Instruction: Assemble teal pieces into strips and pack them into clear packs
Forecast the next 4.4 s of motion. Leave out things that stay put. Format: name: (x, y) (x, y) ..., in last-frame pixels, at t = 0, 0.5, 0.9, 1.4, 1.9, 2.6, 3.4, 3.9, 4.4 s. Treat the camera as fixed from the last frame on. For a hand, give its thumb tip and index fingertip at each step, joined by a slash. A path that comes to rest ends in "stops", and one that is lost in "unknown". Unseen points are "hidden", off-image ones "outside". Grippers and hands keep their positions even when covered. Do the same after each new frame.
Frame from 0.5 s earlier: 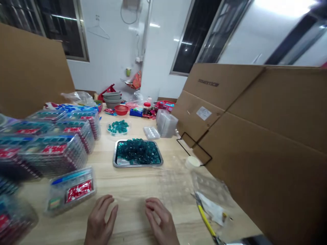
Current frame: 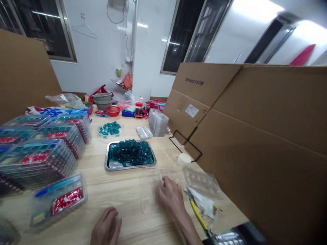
clear lid with slots: (153, 191) (130, 204) (123, 207) (119, 204) (114, 215) (117, 214) (115, 211) (115, 211) (114, 208)
small teal piece: hidden hidden hidden hidden hidden hidden (124, 175) (117, 188) (113, 188)
left hand: (119, 220)/(119, 215) (110, 219)/(110, 209) (119, 211)/(117, 199) (124, 214)/(122, 200) (113, 191)/(114, 184) (115, 188)/(118, 186) (115, 183)/(116, 179) (116, 189)/(114, 186) (112, 191)/(113, 190)
right hand: (161, 187)/(162, 182) (136, 197)/(133, 199) (135, 193)/(133, 192) (124, 163)/(122, 161) (115, 187)/(115, 181) (121, 184)/(119, 187) (125, 178)/(127, 175) (117, 189)/(119, 186) (117, 190)/(115, 190)

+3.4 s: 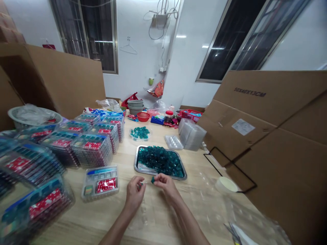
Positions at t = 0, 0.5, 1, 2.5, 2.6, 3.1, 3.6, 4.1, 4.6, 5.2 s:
clear lid with slots: (144, 212) (144, 212) (141, 208) hidden hidden (141, 204) stops
small teal piece: (153, 180) (146, 190) (141, 189) hidden hidden (140, 188) stops
small teal piece: hidden hidden hidden hidden hidden hidden (154, 183) (148, 192) (145, 192) (143, 195)
left hand: (143, 184)/(145, 181) (145, 190)/(143, 187) (139, 191)/(140, 191) unknown
right hand: (153, 182)/(155, 180) (147, 190)/(148, 189) (144, 192)/(143, 192) (58, 110)/(34, 68) (99, 123)/(89, 108) (162, 174)/(158, 171) (157, 186)/(155, 183) (152, 201)/(149, 200) (156, 198)/(153, 196) (144, 198)/(147, 194)

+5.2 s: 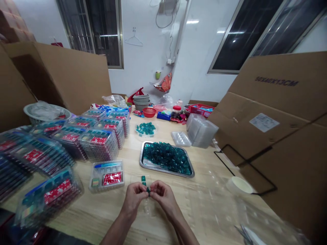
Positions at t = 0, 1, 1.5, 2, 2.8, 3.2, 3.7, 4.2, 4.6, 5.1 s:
clear lid with slots: (146, 199) (146, 199) (146, 199) (146, 196) (147, 196) (147, 197) (146, 193) stops
small teal piece: hidden hidden hidden hidden hidden hidden (161, 193) (161, 194) (150, 192) (146, 196)
left hand: (149, 193)/(146, 192) (146, 192)/(144, 187) (142, 192)/(141, 187) (140, 191)/(145, 190) (143, 190)/(147, 190) (145, 190)/(148, 191) (143, 188)/(146, 188) (141, 185)/(144, 187) (150, 190)/(149, 187) (144, 193)/(146, 195)
right hand: (148, 193)/(151, 189) (151, 191)/(153, 189) (147, 190)/(148, 187) (150, 189)/(149, 190) (152, 192)/(150, 190) (153, 190)/(148, 192) (167, 190)/(163, 188) (165, 194)/(161, 195) (151, 191)/(154, 190) (151, 195)/(149, 197)

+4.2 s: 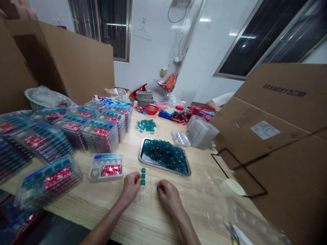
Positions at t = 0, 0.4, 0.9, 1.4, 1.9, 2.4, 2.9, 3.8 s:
small teal piece: (158, 189) (148, 186) (143, 189) stops
small teal piece: hidden hidden hidden hidden hidden hidden (146, 182) (141, 197)
left hand: (138, 179)/(142, 181) (148, 184)/(147, 182) (141, 186)/(143, 189) (139, 188)/(142, 189) (139, 193)/(144, 190) (140, 190)/(143, 187) (144, 184)/(146, 183) (137, 194)/(139, 191)
right hand: (161, 189)/(158, 190) (149, 185)/(152, 184) (148, 189)/(146, 190) (146, 188)/(142, 191) (167, 163)/(162, 160) (164, 158)/(162, 159) (148, 183)/(149, 182) (142, 195)/(145, 195)

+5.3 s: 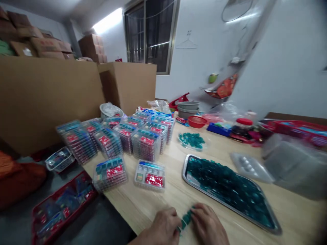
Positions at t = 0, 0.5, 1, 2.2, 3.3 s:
clear pack with red pieces: (150, 175) (150, 175) (150, 175) (154, 173) (112, 167)
clear lid with slots: (186, 220) (175, 214) (163, 207) (154, 166) (111, 162)
small teal piece: (191, 213) (186, 212) (181, 211) (165, 169) (120, 159)
small teal piece: (188, 217) (181, 214) (172, 209) (159, 168) (115, 161)
small teal piece: (185, 220) (175, 214) (163, 207) (153, 166) (110, 163)
small teal piece: (182, 225) (169, 214) (155, 203) (147, 164) (104, 165)
small teal piece: (179, 229) (163, 215) (147, 200) (143, 163) (98, 167)

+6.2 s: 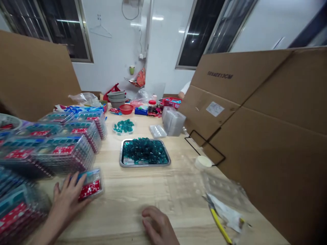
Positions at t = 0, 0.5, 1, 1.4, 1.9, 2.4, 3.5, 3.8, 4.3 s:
clear lid with slots: (178, 191) (168, 193) (166, 196) (146, 201) (136, 200) (132, 209) (133, 208) (130, 205) (130, 206)
small teal piece: hidden hidden hidden hidden hidden (134, 170) (129, 185) stops
left hand: (85, 194)/(87, 176) (81, 192)/(84, 174) (97, 191)/(96, 174) (122, 198)/(123, 184) (139, 210)/(136, 195) (130, 190)/(130, 183) (126, 183)/(129, 184) (127, 183)/(130, 183) (129, 175)/(131, 175)
right hand: (145, 219)/(141, 218) (171, 193)/(168, 192) (190, 190)/(185, 185) (148, 207)/(143, 203) (138, 161)/(137, 160) (134, 170)/(135, 168) (131, 180)/(131, 182) (144, 160)/(141, 159) (136, 171)/(137, 169)

